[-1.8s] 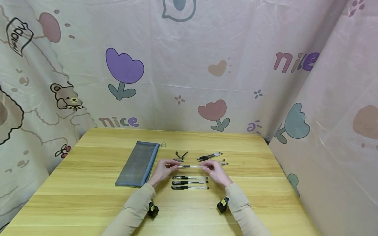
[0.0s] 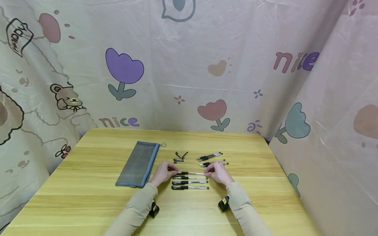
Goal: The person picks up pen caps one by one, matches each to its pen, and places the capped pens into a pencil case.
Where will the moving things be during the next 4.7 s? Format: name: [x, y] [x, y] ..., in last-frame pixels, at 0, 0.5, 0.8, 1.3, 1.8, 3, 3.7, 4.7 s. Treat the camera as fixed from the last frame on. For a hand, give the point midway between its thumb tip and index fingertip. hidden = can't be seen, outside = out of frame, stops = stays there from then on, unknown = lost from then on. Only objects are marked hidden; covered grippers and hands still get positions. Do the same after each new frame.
right hand: [201, 176] [201, 177] [202, 175] [212, 161] [214, 163] [213, 166] stops

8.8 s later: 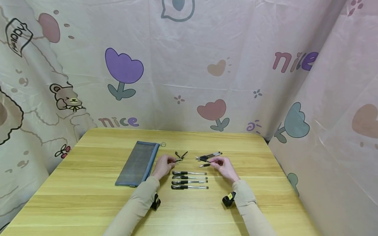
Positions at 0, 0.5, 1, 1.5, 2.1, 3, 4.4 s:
black gel pen: [210, 162] [207, 163] [204, 164] [202, 164] [200, 165] [197, 164] [195, 165]
left hand: [172, 164] [172, 163] [176, 164] stops
right hand: [207, 165] [205, 165] [202, 166] [200, 167] [199, 166] [196, 167] [194, 166]

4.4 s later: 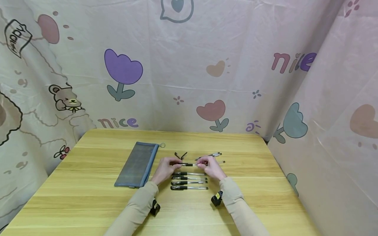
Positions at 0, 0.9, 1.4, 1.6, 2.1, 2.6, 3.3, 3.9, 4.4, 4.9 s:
left hand: [178, 166] [178, 166] [175, 163] [174, 164] [174, 168] [172, 169] [170, 164] [166, 162] stops
right hand: [193, 167] [193, 167] [196, 165] [199, 167] [199, 172] [198, 172] [205, 164] [211, 165] stops

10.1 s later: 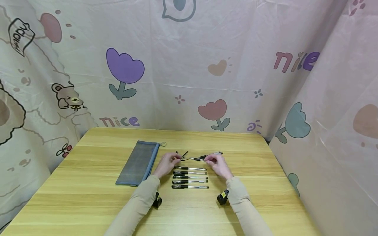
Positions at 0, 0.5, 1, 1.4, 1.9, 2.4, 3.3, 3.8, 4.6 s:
black gel pen: [203, 160] [202, 161] [200, 161] [199, 161] [197, 161] [195, 160] [191, 164] stops

